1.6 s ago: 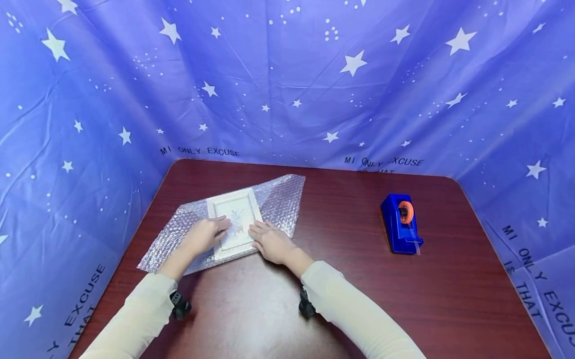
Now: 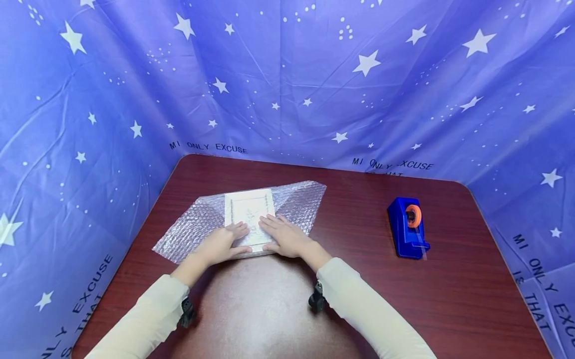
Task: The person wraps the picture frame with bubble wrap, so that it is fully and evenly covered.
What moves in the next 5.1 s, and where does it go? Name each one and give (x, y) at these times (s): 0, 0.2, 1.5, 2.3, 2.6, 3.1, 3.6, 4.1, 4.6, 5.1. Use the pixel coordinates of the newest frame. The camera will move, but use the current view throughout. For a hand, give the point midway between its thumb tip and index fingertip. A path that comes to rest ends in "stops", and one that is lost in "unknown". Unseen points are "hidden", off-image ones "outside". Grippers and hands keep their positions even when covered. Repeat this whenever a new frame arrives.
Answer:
white picture frame: (250, 221) (256, 221) (282, 219) stops
bubble wrap sheet: (244, 221) (252, 221) (277, 219) (277, 219) (277, 219) (277, 219) (278, 219) (278, 218) (278, 219) (271, 219)
left hand: (253, 239) (259, 239) (286, 242) (286, 238) stops

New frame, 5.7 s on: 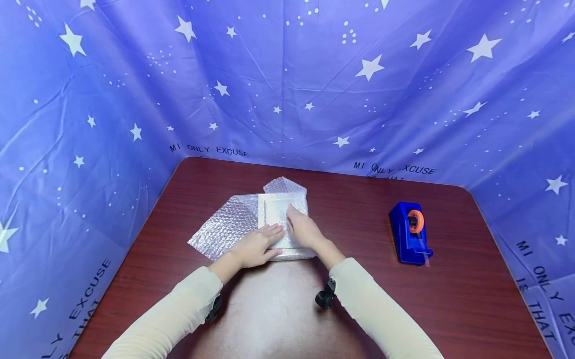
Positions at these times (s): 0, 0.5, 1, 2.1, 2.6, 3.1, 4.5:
left hand: (287, 242) (286, 242) (287, 241) (281, 228) unknown
right hand: (292, 222) (288, 223) (296, 233) (315, 240) (320, 248) (312, 258) (300, 243)

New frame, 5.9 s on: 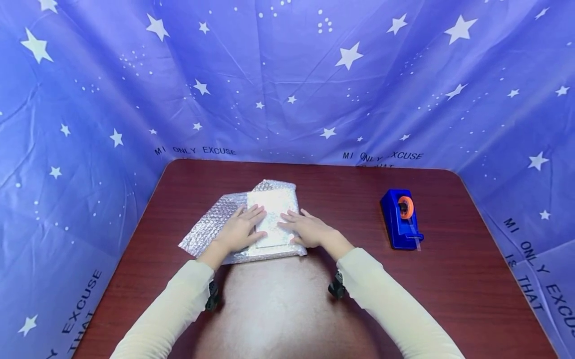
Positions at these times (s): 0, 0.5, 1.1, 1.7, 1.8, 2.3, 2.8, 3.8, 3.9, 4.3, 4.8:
bubble wrap sheet: (252, 222) (253, 223) (253, 223) (255, 224) (255, 224) (265, 223) (272, 221) stops
left hand: (270, 223) (244, 207) (194, 232) (199, 231) (199, 228) (233, 210) (286, 212) (287, 220) (288, 221) (291, 224) (290, 230)

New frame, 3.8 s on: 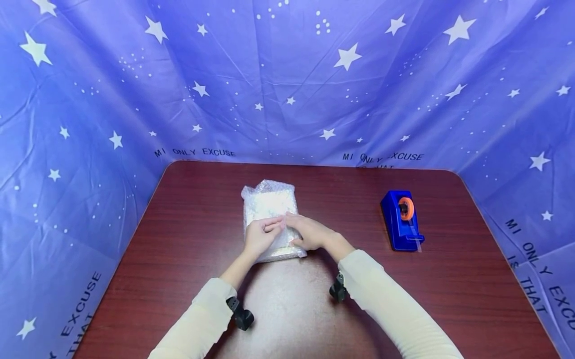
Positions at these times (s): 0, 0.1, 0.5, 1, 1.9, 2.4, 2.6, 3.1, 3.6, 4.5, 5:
left hand: (287, 222) (287, 223) (291, 226) (289, 232) (268, 230) (270, 231) (270, 231) (269, 221) (268, 214) unknown

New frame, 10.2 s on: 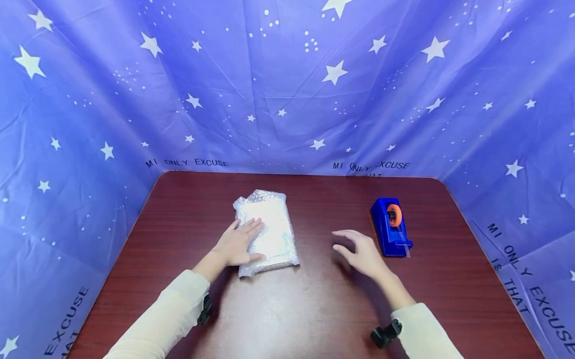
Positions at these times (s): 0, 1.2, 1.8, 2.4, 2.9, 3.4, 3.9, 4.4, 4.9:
right hand: (338, 240) (417, 250) (413, 243) (413, 242) (410, 239) (408, 240) stops

